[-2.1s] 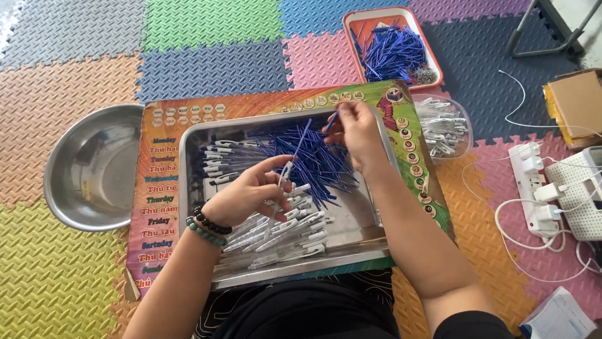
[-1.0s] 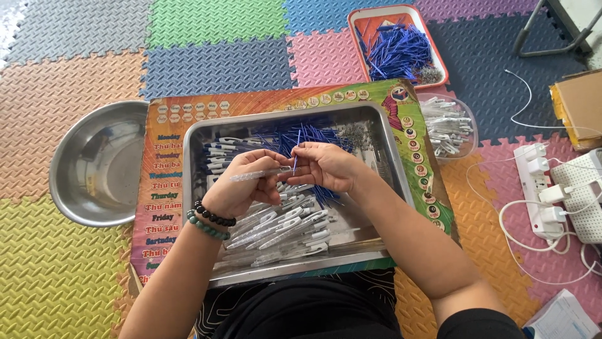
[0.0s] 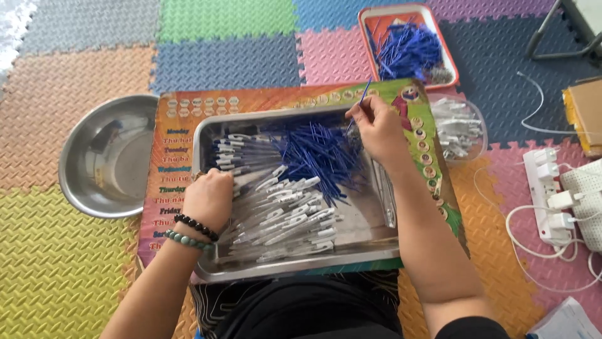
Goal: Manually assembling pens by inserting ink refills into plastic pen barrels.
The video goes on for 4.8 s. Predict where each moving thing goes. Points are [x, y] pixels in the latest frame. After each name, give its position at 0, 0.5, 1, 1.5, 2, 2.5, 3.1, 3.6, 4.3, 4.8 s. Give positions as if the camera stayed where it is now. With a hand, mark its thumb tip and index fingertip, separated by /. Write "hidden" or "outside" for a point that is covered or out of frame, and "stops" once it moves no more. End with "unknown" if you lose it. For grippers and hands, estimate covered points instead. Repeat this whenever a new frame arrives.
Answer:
white and clear pen barrel: hidden [258, 143] [292, 157] [298, 159] [297, 160] [298, 166] [309, 175] [307, 177] [301, 178] [304, 181]
blue ink refill: [359, 104] [346, 111] [329, 122] [326, 130] [317, 146] hidden hidden hidden hidden hidden
left hand: [222, 188]/[225, 186] [242, 116]/[247, 113] [291, 152]/[293, 133] [298, 159]/[296, 135] [300, 158]/[297, 134] [300, 165]/[300, 142] [308, 182]/[313, 159] [307, 182]/[312, 158] stops
right hand: [354, 109]/[352, 115] [348, 106]/[344, 111] [309, 134]/[313, 129] [302, 144]/[309, 136] [301, 150]/[300, 146] [315, 136]/[317, 129] [324, 124]/[316, 128] [321, 128]/[317, 127] [320, 133]/[314, 114] [319, 136]/[319, 126]

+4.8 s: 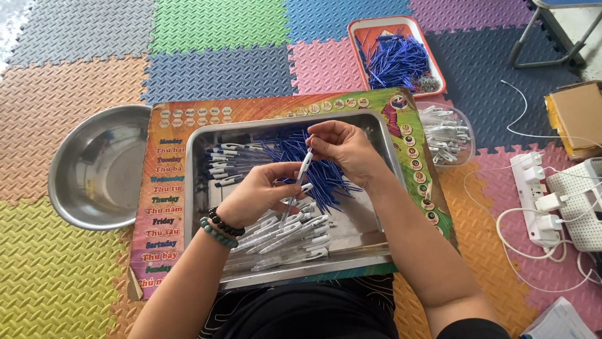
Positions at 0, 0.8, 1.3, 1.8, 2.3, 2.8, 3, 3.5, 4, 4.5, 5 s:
white and clear pen barrel: [297, 186] [297, 186] [298, 188] [288, 193] [267, 181] [265, 177] [269, 175] [257, 189] hidden hidden hidden
white and clear pen barrel: hidden hidden hidden hidden hidden hidden hidden hidden [240, 176] [277, 169] [286, 166]
blue ink refill: hidden hidden hidden hidden hidden [296, 151] [311, 133] [360, 113] [367, 105] [338, 118] [317, 135]
left hand: [298, 189]/[302, 165] [299, 189]/[303, 167] [298, 191]/[300, 169] [289, 196]/[293, 160] [277, 168]/[287, 156] [273, 163]/[284, 156] [276, 166]/[281, 149] [225, 190]/[230, 186] [222, 185]/[222, 175] [279, 157]/[272, 130] [284, 165]/[284, 141]
right hand: [311, 140]/[311, 131] [310, 142]/[313, 135] [310, 136]/[324, 144] [312, 130]/[330, 136] [299, 147]/[287, 157] [305, 140]/[294, 141] [314, 130]/[304, 132] [352, 126]/[353, 131] [357, 115]/[356, 122] [321, 130]/[322, 125] [293, 151]/[297, 143]

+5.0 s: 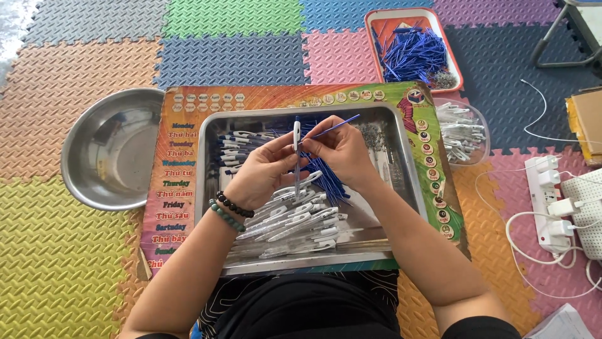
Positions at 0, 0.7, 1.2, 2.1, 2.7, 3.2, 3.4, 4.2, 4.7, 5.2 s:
white and clear pen barrel: [297, 158] [296, 159] [290, 159] [308, 176] [302, 185] [278, 175] [281, 179] [278, 200] hidden hidden
blue ink refill: [331, 128] [321, 137] [328, 129] hidden hidden hidden hidden hidden hidden hidden
blue ink refill: hidden hidden hidden hidden hidden [308, 146] [315, 138] [372, 104] [397, 103] [361, 106]
left hand: [296, 157]/[296, 133] [296, 157]/[292, 132] [288, 154]/[288, 133] [309, 178]/[313, 153] [304, 175]/[306, 147] [285, 156]/[294, 150] [288, 160]/[296, 150] [290, 197]/[295, 177] [218, 168]/[223, 160] [239, 160]/[235, 151]
right hand: [306, 143]/[311, 136] [300, 146]/[305, 142] [319, 154]/[321, 117] [325, 131]/[321, 134] [322, 135]/[318, 132] [315, 137]/[309, 130] [328, 124]/[317, 124] [369, 98]/[366, 104] [410, 83]/[399, 90] [346, 111]/[349, 111]

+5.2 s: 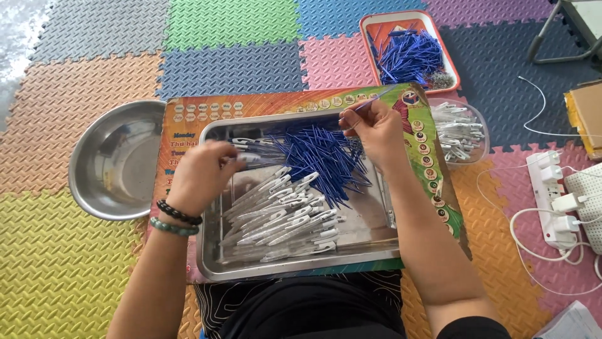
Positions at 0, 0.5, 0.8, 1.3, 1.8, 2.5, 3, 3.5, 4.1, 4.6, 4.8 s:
white and clear pen barrel: [256, 159] [293, 168] [295, 168] [298, 167] [298, 167] [299, 174] [306, 184] [293, 177] [275, 170] [280, 175] [279, 177]
blue ink refill: [358, 106] [329, 132] [329, 132] [329, 136] [324, 140] hidden hidden hidden hidden hidden hidden
blue ink refill: hidden hidden hidden hidden hidden hidden hidden hidden [311, 152] [320, 131] [328, 129]
left hand: [240, 163]/[236, 155] [278, 136]/[290, 130] [299, 167]/[294, 131] [299, 165]/[300, 137] [298, 164]/[298, 137] [302, 172]/[303, 149] [308, 185]/[312, 163] [294, 170]/[289, 141] [279, 157]/[287, 154] [282, 164]/[290, 150] [282, 166]/[290, 146]
right hand: [344, 112]/[347, 112] [302, 146]/[306, 141] [303, 149]/[308, 143] [302, 152]/[304, 146] [298, 156]/[301, 150] [320, 139]/[317, 145] [324, 128]/[316, 131] [320, 134]/[319, 127] [318, 135]/[309, 136] [323, 128]/[312, 128] [333, 123]/[325, 123]

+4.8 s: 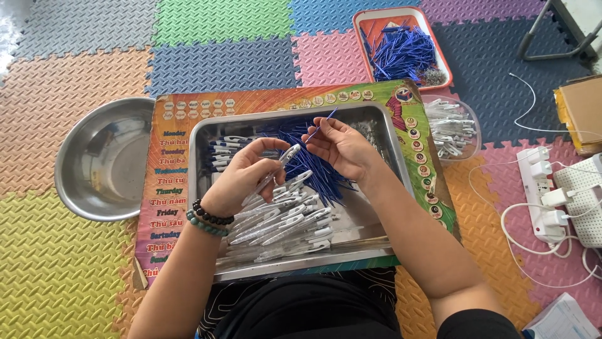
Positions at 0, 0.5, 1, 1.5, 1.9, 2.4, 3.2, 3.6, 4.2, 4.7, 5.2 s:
white and clear pen barrel: [272, 174] [262, 172] [289, 189] [307, 208] [316, 200] [316, 200] hidden hidden hidden hidden hidden
white and clear pen barrel: hidden hidden hidden hidden hidden hidden [189, 139] [272, 153] [296, 161] [294, 161] [294, 167]
blue ink refill: [321, 126] [305, 152] [349, 110] [347, 107] [345, 109] [341, 107] [331, 115] [326, 120] [328, 128] [325, 133] [321, 135]
left hand: [275, 164]/[283, 144] [272, 159]/[279, 151] [273, 206]/[269, 175] [289, 237]/[287, 196] [287, 231]/[284, 192] [216, 167]/[221, 163] [173, 114]/[171, 109] [268, 147]/[270, 132] [289, 154]/[293, 135] [288, 155]/[291, 133] [290, 160]/[293, 140]
right hand: [326, 119]/[318, 120] [305, 139]/[300, 143] [350, 117]/[349, 123] [347, 116]/[347, 118] [344, 114]/[341, 121] [334, 114]/[337, 121] [299, 190]/[297, 183] [326, 112]/[315, 129] [302, 142]/[305, 136] [300, 149]/[304, 143] [324, 166]/[321, 136]

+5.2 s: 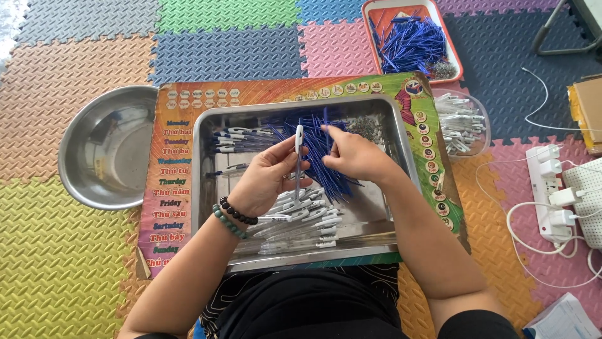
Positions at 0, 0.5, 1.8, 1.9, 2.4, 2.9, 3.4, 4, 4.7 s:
white and clear pen barrel: [298, 162] [306, 174] [282, 168] [283, 167] [291, 154] hidden hidden hidden hidden
white and clear pen barrel: hidden hidden hidden hidden hidden hidden hidden [241, 144] [257, 142]
blue ink refill: hidden hidden [320, 131] [321, 131] [374, 91] [372, 90] [372, 99] [360, 100] [357, 106]
left hand: [294, 154]/[298, 135] [304, 167]/[313, 148] [283, 154]/[296, 145] [283, 154]/[297, 144] [274, 162]/[274, 152] [234, 154]/[238, 153] [219, 149]/[220, 142] [215, 160]/[218, 162] [247, 127]/[238, 117]
right hand: [329, 161]/[326, 131] [321, 122]/[321, 131] [336, 111]/[327, 110] [324, 119]/[311, 121] [361, 95]/[345, 100] [360, 95]/[359, 107] [349, 106]/[347, 106] [335, 115]/[338, 113] [325, 115]/[332, 113]

